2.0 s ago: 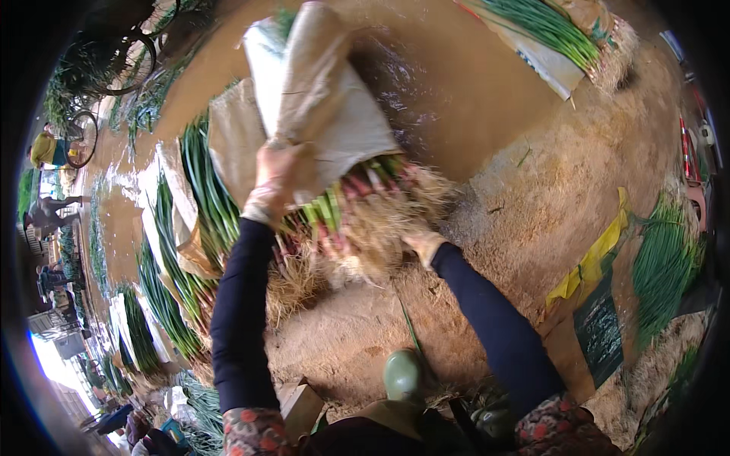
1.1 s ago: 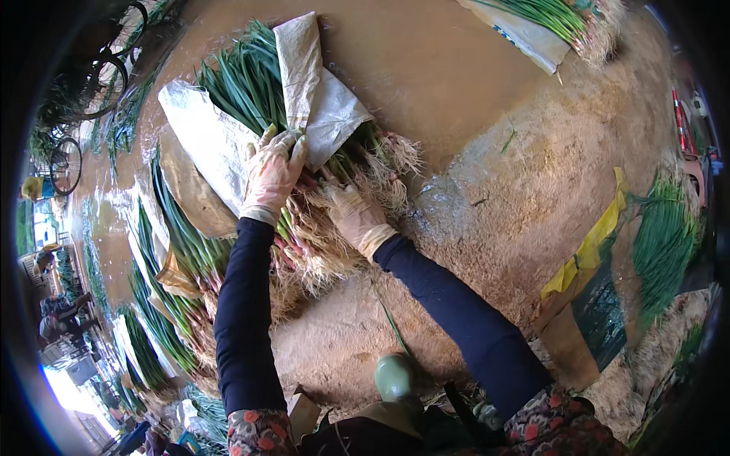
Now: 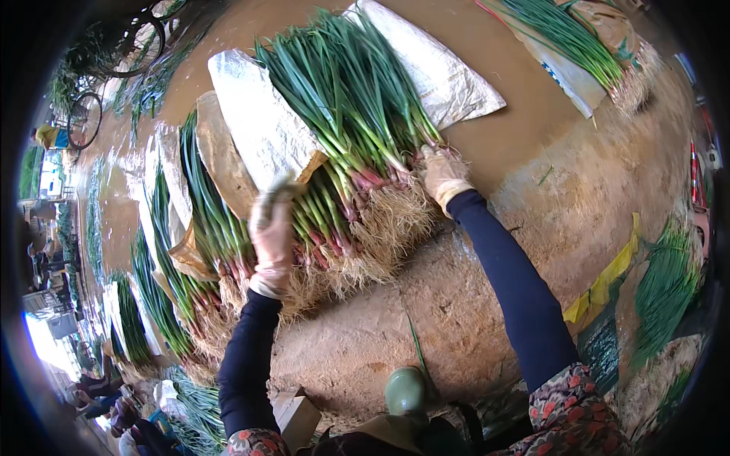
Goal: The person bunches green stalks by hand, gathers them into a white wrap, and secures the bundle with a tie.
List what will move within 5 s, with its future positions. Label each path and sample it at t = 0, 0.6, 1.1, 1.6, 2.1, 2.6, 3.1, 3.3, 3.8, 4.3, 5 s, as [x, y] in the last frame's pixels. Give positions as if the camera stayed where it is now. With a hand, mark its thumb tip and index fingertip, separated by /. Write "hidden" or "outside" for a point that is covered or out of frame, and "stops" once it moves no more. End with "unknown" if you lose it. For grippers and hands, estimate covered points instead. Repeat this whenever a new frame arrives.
large bundle of green stalks: [356, 131] [348, 127] [345, 125] [393, 132] stops
left hand: [297, 188]/[294, 166] [343, 180]/[327, 162] [327, 173]/[325, 159] [336, 201]/[345, 177] [460, 359]/[465, 329] [504, 395]/[510, 374] [627, 416]/[641, 385] [628, 414]/[640, 392] [630, 417]/[636, 413] [648, 430]/[651, 425] outside
right hand: [434, 162]/[434, 146] [353, 129]/[348, 116] [410, 136]/[404, 137] [487, 363]/[480, 351] [568, 376]/[569, 363] outside outside outside outside outside outside

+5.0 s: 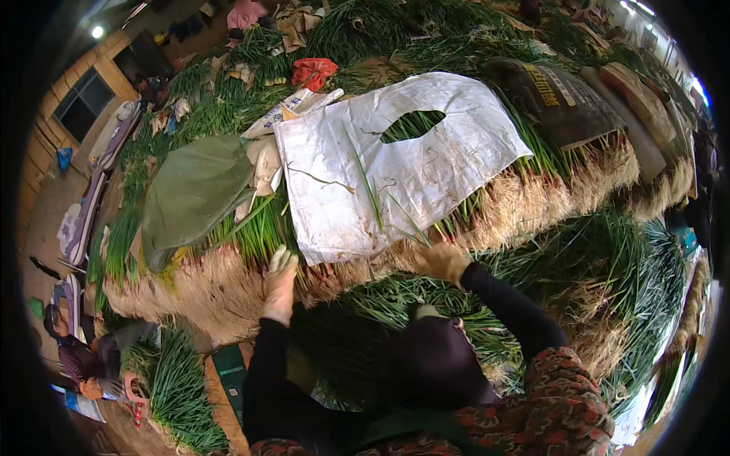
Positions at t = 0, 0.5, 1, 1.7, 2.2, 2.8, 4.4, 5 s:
white sack with a hole: [388, 165] [402, 149] [366, 84] [156, 322] [239, 411] [241, 368] stops
left hand: [293, 255]/[285, 244] [304, 212]/[304, 210] [182, 134]/[195, 125] [153, 449]/[151, 439] outside [287, 424]/[277, 427] [342, 282]/[344, 268] [405, 262]/[411, 255]
right hand: [419, 269]/[414, 252] [421, 302]/[415, 292] [477, 149]/[494, 100] [252, 303]/[256, 298] [277, 365]/[273, 361] [362, 261]/[359, 254] [442, 324]/[441, 326] [429, 248]/[441, 242]

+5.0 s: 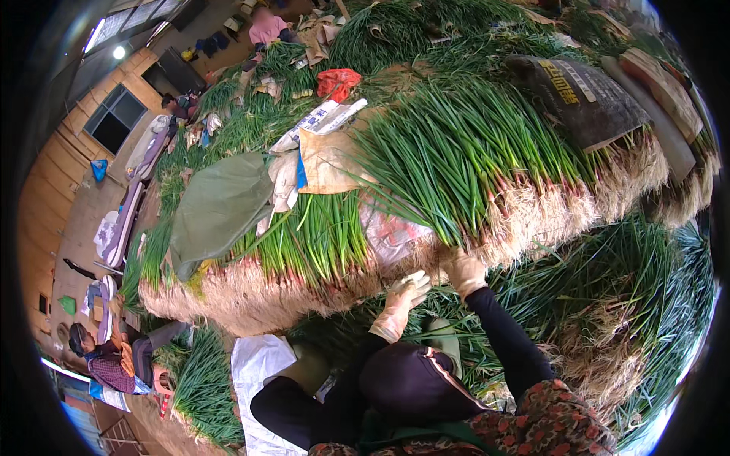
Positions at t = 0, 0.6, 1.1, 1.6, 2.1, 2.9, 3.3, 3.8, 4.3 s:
small bunch of green stalks: hidden [435, 253] [420, 257] [391, 261] [415, 264] [418, 265] [400, 264] [394, 265] [402, 266]
left hand: [414, 277]/[422, 270] [432, 285]/[441, 287] [419, 286]/[431, 294] [416, 284]/[429, 275] [427, 289]/[428, 296] [417, 289]/[420, 289] [424, 292]/[424, 296] stops
right hand: [443, 262]/[457, 255] [445, 264]/[440, 266] [432, 278]/[425, 280] [463, 262]/[474, 255] [425, 276]/[427, 276] [427, 310]/[434, 305] [425, 276]/[427, 272] [440, 236]/[450, 236] [447, 285]/[454, 283]

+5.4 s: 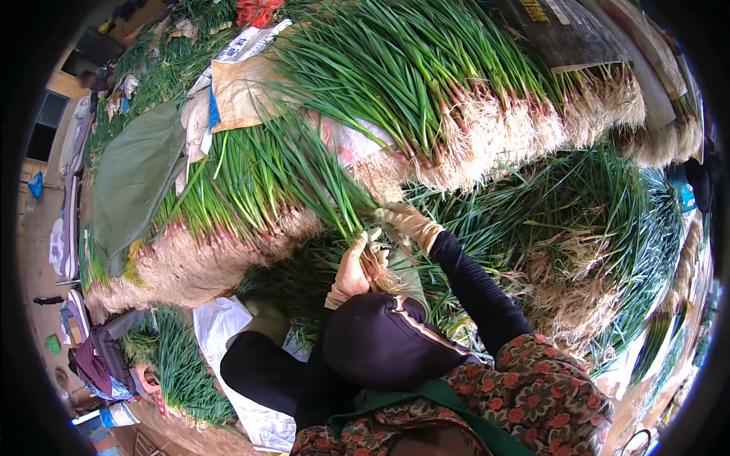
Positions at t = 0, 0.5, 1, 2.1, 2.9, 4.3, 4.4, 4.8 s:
small bunch of green stalks: [340, 207] [320, 214] [338, 211] [340, 199] [325, 200] [337, 190] [336, 186] [338, 169]
single pale green stalk: hidden hidden hidden hidden hidden [360, 130] [361, 129] [636, 194]
left hand: [362, 231]/[378, 229] [347, 228]/[360, 231] [378, 231]/[384, 225] [366, 217]/[380, 221] [355, 218]/[369, 215] [359, 216]/[374, 199] [356, 215]/[368, 197] [372, 183]/[381, 176]
right hand: [380, 210]/[377, 209] [394, 195]/[390, 197] [420, 226]/[426, 218] [392, 195]/[383, 198] [385, 195]/[390, 190] [379, 164]/[386, 160] [386, 164]/[389, 160] [625, 236]/[624, 234]

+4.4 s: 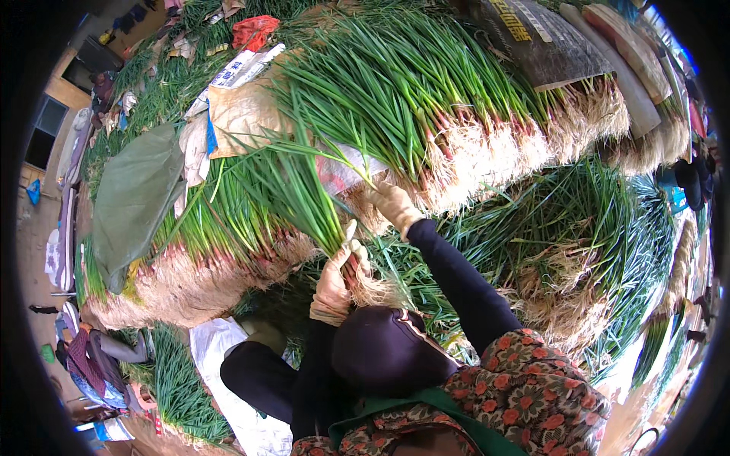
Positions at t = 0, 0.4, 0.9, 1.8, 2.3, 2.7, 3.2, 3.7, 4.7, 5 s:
small bunch of green stalks: [319, 217] [320, 200] [322, 191] [332, 205] [318, 206] [368, 213] [371, 218] [345, 225] [369, 211] [356, 214]
single pale green stalk: [342, 160] [614, 198] hidden hidden hidden hidden hidden hidden hidden hidden
left hand: [340, 243]/[350, 225] [353, 212]/[362, 205] [351, 207]/[362, 196] [367, 227]/[372, 220] [359, 224]/[367, 217] [398, 244]/[396, 254] [393, 243]/[393, 246] [399, 241]/[405, 237] [368, 245]/[388, 249] [388, 232]/[395, 220]
right hand: [367, 192]/[369, 189] [606, 241]/[604, 239] [450, 198]/[450, 189] [383, 186]/[396, 186] [436, 215]/[429, 216] [397, 220]/[402, 215] [399, 226]/[396, 230] [404, 228]/[400, 222] [389, 210]/[387, 209] [409, 195]/[418, 195]

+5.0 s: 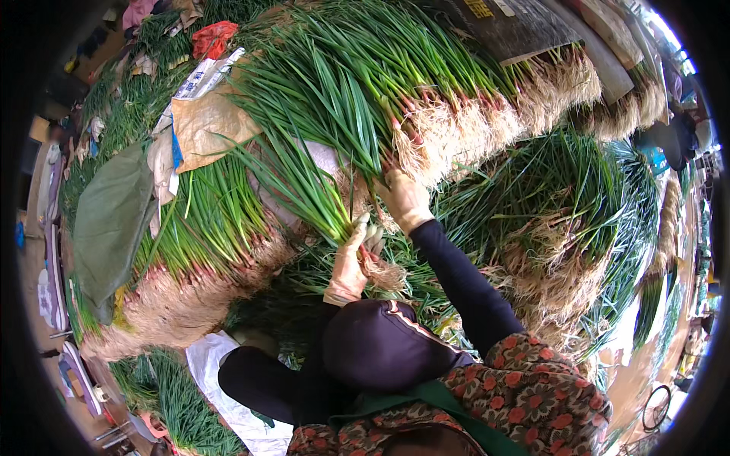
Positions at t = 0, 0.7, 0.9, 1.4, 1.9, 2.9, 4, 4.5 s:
small bunch of green stalks: [325, 211] [317, 211] [320, 212] [316, 219] [273, 213] [294, 211] [288, 217] [295, 217]
left hand: [360, 225]/[366, 211] [348, 222]/[348, 219] [348, 226]/[354, 222] [345, 236]/[355, 236] [297, 231]/[310, 217] [321, 229]/[330, 219] [319, 234]/[332, 221] [328, 232]/[338, 226]
right hand: [377, 185]/[387, 183] [346, 211]/[351, 207] [354, 199]/[350, 209] [340, 203]/[336, 208] [368, 238]/[374, 238] [367, 201]/[372, 201] [361, 168]/[371, 168] [357, 233]/[353, 220]

